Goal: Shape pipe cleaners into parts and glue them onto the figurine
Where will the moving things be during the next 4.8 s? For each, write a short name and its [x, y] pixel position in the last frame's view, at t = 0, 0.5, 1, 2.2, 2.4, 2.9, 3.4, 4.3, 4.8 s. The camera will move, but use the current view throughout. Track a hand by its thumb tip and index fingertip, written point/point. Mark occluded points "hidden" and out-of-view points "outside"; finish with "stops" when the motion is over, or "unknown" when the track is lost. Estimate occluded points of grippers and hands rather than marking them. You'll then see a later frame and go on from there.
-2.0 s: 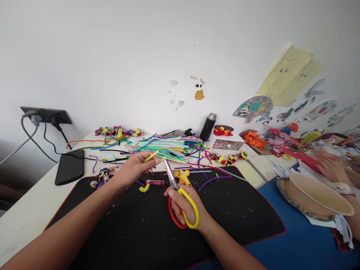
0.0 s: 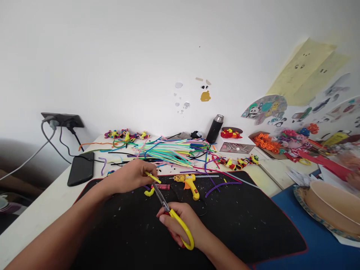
scissors with yellow and red handles: [169, 212] [171, 209] [175, 209] [170, 189] [166, 185] [162, 184] [162, 189] [169, 201] [173, 199]
short yellow pipe cleaner piece: [154, 178] [159, 163] [160, 161] [148, 155] [146, 154] [143, 152] [144, 153] [148, 156] [159, 162]
left hand: [155, 179]/[155, 183] [162, 168]/[150, 170] [166, 168]/[161, 170] [162, 158]/[156, 164] [159, 155]/[147, 165] [154, 156]/[138, 163] unknown
right hand: [157, 216]/[159, 218] [162, 209]/[157, 211] [167, 209]/[160, 211] [168, 191]/[165, 190] [167, 190]/[165, 186] [163, 188]/[164, 183] [161, 190]/[162, 190] [159, 200]/[153, 204] [164, 197]/[158, 202]

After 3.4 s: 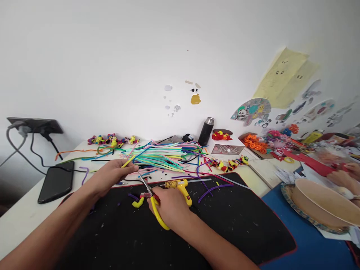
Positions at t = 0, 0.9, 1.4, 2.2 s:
scissors with yellow and red handles: [152, 197] [158, 212] [162, 210] [165, 210]
short yellow pipe cleaner piece: [131, 160] [134, 163] [147, 169] [151, 171]
right hand: [150, 199]/[152, 198] [146, 212]/[140, 217] [152, 209]/[146, 214] [156, 206]/[150, 212]

